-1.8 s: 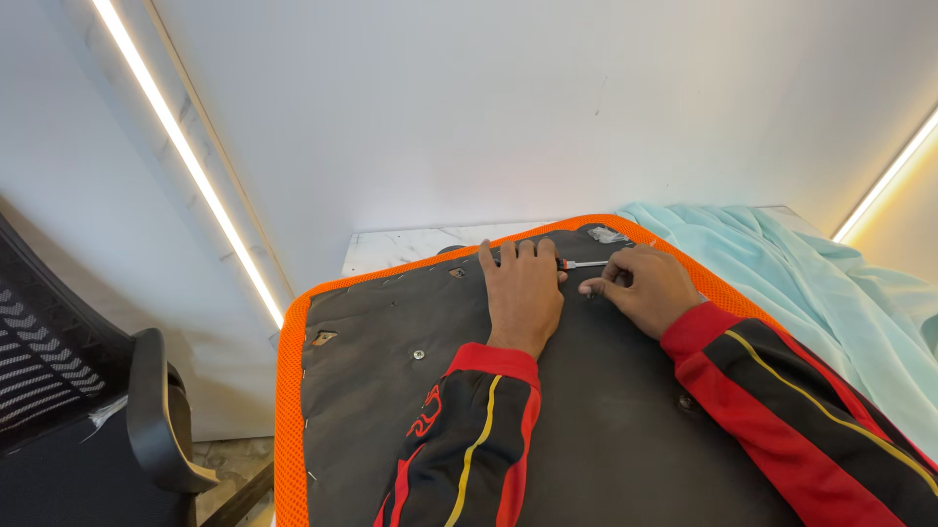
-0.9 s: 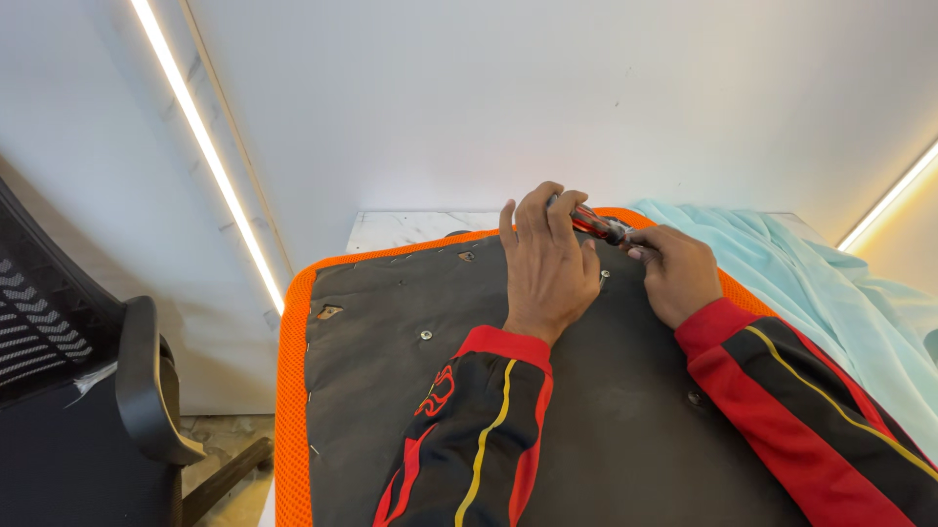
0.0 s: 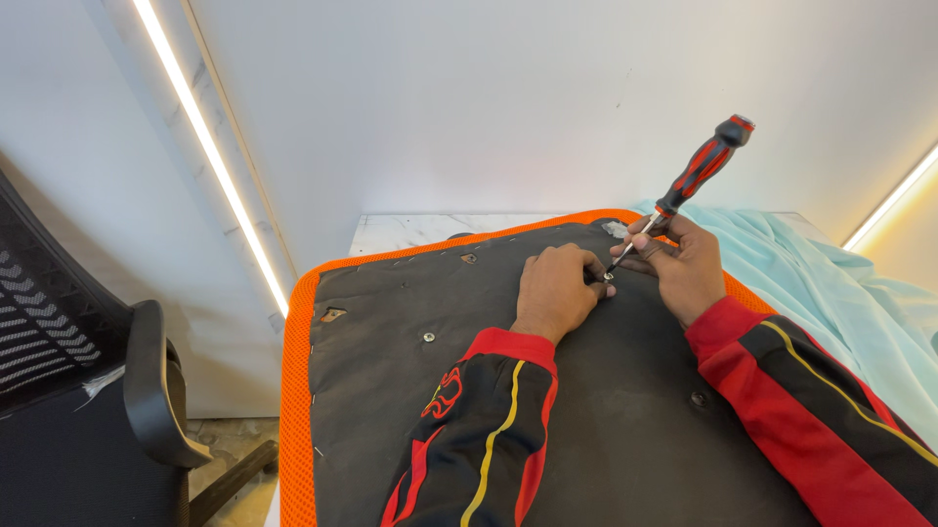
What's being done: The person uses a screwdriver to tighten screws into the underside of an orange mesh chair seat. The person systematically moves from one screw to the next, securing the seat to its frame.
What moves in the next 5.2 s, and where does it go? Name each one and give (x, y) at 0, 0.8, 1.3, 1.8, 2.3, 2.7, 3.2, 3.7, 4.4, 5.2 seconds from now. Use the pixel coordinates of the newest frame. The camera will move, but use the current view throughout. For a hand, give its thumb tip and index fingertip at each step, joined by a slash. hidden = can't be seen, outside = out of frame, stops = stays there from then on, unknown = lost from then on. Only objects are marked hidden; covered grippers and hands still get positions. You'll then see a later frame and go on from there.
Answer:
red and black screwdriver: (674, 198) (667, 195) (661, 192) (654, 190) (653, 189) (632, 185) (657, 189) (646, 187) (672, 199) (633, 190)
right hand: (637, 236)/(632, 230) (634, 234)/(630, 227) (633, 236)/(625, 227) (622, 249)/(618, 237) (620, 249)/(616, 233) (615, 251)/(608, 233) (622, 250)/(611, 231) (621, 249)/(612, 231) (621, 251)/(611, 240) (611, 255)/(612, 239)

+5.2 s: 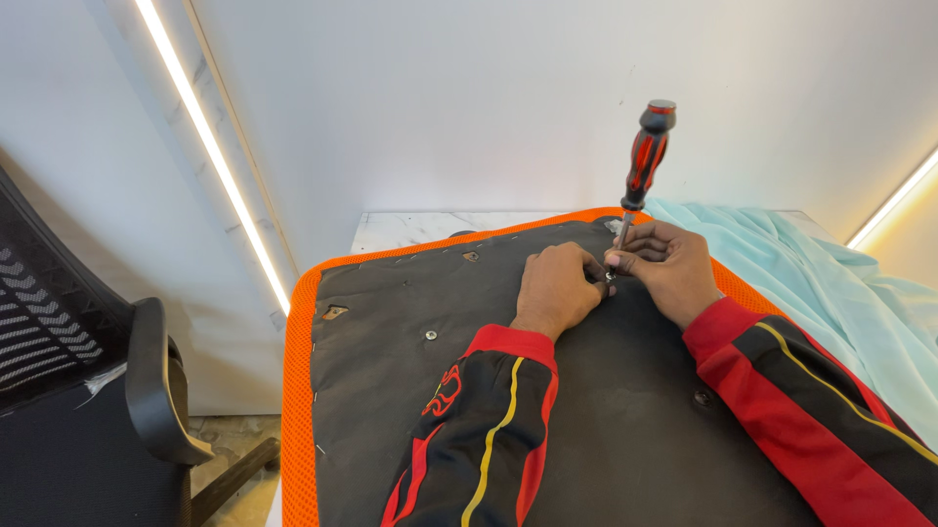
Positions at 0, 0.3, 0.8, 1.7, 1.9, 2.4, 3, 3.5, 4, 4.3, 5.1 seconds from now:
red and black screwdriver: (636, 189) (666, 197) (650, 187) (662, 191) (650, 188) (653, 190) (656, 190) (641, 188) (635, 186) (642, 188) (658, 193)
right hand: (614, 254)/(614, 238) (621, 253)/(605, 237) (622, 251)/(612, 241) (627, 241)/(625, 226) (627, 241)/(617, 224) (622, 242)/(621, 228) (624, 245)/(618, 225) (614, 251)/(616, 229) (622, 248)/(614, 228) stops

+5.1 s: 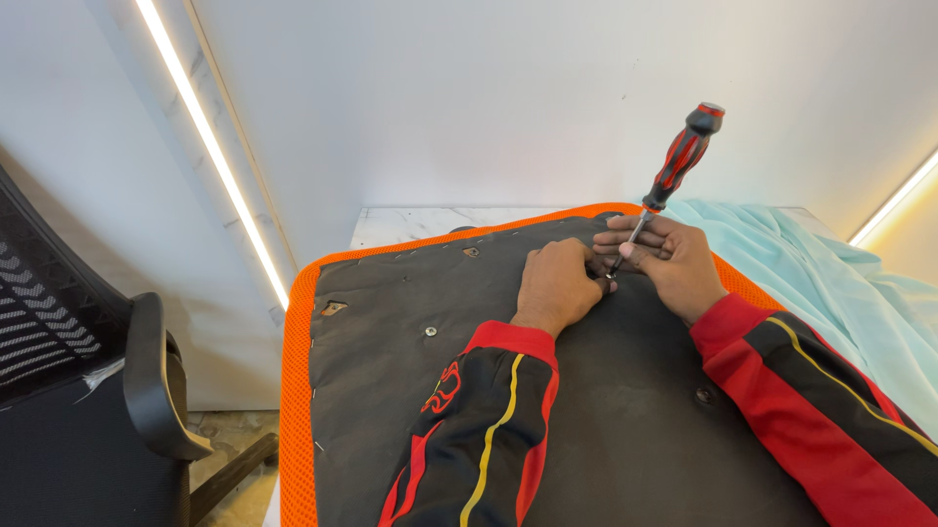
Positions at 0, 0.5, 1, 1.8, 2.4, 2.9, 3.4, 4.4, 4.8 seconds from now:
red and black screwdriver: (661, 190) (649, 188) (642, 188) (651, 190) (646, 189) (660, 191) (651, 192) stops
left hand: (614, 286)/(600, 279) (615, 287)/(602, 279) (615, 288)/(600, 279) (616, 286)/(601, 277) (616, 287)/(603, 278) (615, 287)/(602, 278) (618, 286)/(599, 277) (589, 270)/(600, 268) (591, 270)/(602, 271)

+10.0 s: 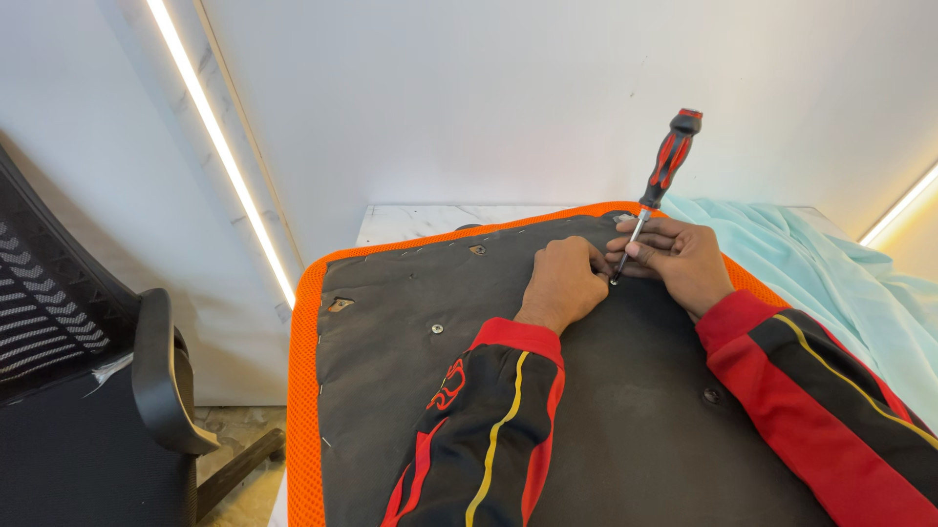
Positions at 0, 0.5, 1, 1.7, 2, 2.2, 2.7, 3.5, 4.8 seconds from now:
red and black screwdriver: (654, 195) (657, 198) (654, 199) (654, 198) (649, 198) (652, 199) (653, 197) (652, 201) (694, 230)
orange mesh chair seat with black underside: (555, 382) (555, 382) (555, 382) (555, 382) (555, 382) (555, 382) (555, 382) (555, 382) (492, 368)
left hand: (600, 276)/(606, 273) (603, 277)/(606, 274) (603, 281)/(608, 274) (602, 277)/(607, 274) (601, 277)/(604, 273) (604, 278)/(605, 276) (604, 278)/(603, 268) (613, 281)/(605, 275) (541, 241)/(507, 209)
right hand: (631, 245)/(622, 228) (627, 245)/(627, 232) (626, 247)/(626, 229) (625, 244)/(632, 233) (625, 247)/(621, 229) (619, 250)/(629, 236) (626, 249)/(624, 236) (623, 252)/(631, 242) (659, 286)/(660, 279)

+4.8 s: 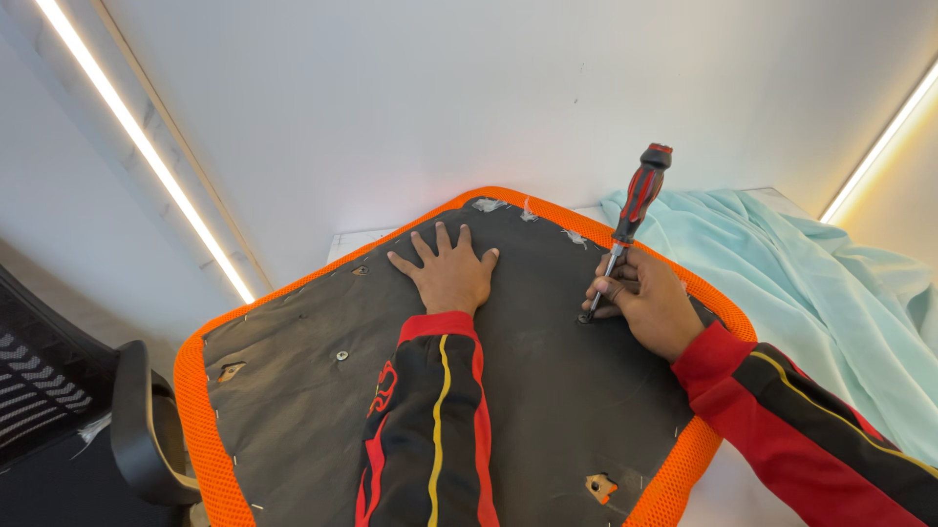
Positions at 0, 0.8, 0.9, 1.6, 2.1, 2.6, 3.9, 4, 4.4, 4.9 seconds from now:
red and black screwdriver: (626, 228) (619, 236) (609, 235) (633, 216) (629, 217) (624, 219) (606, 221) (607, 227) (615, 224) (624, 219)
orange mesh chair seat with black underside: (462, 381) (476, 382) (476, 382) (490, 378) stops
dark screw: (583, 318) (586, 319) (586, 320) (601, 304) (597, 299) (604, 300) hidden hidden hidden hidden
left hand: (494, 253)/(460, 227) (585, 329)/(579, 306) (585, 328)/(577, 303) (592, 301)/(597, 291) (597, 303)/(593, 293) (605, 303)/(594, 296) (609, 300)/(586, 291) (608, 300)/(589, 290) (613, 301)/(586, 297) (616, 301)/(596, 295)
right hand: (601, 284)/(601, 278) (598, 287)/(599, 276) (600, 288)/(600, 278) (612, 271)/(612, 260) (610, 267)/(609, 261) (611, 268)/(608, 263) (572, 218)/(581, 228) (577, 215)/(590, 248) (581, 219)/(613, 245) (591, 219)/(620, 241)

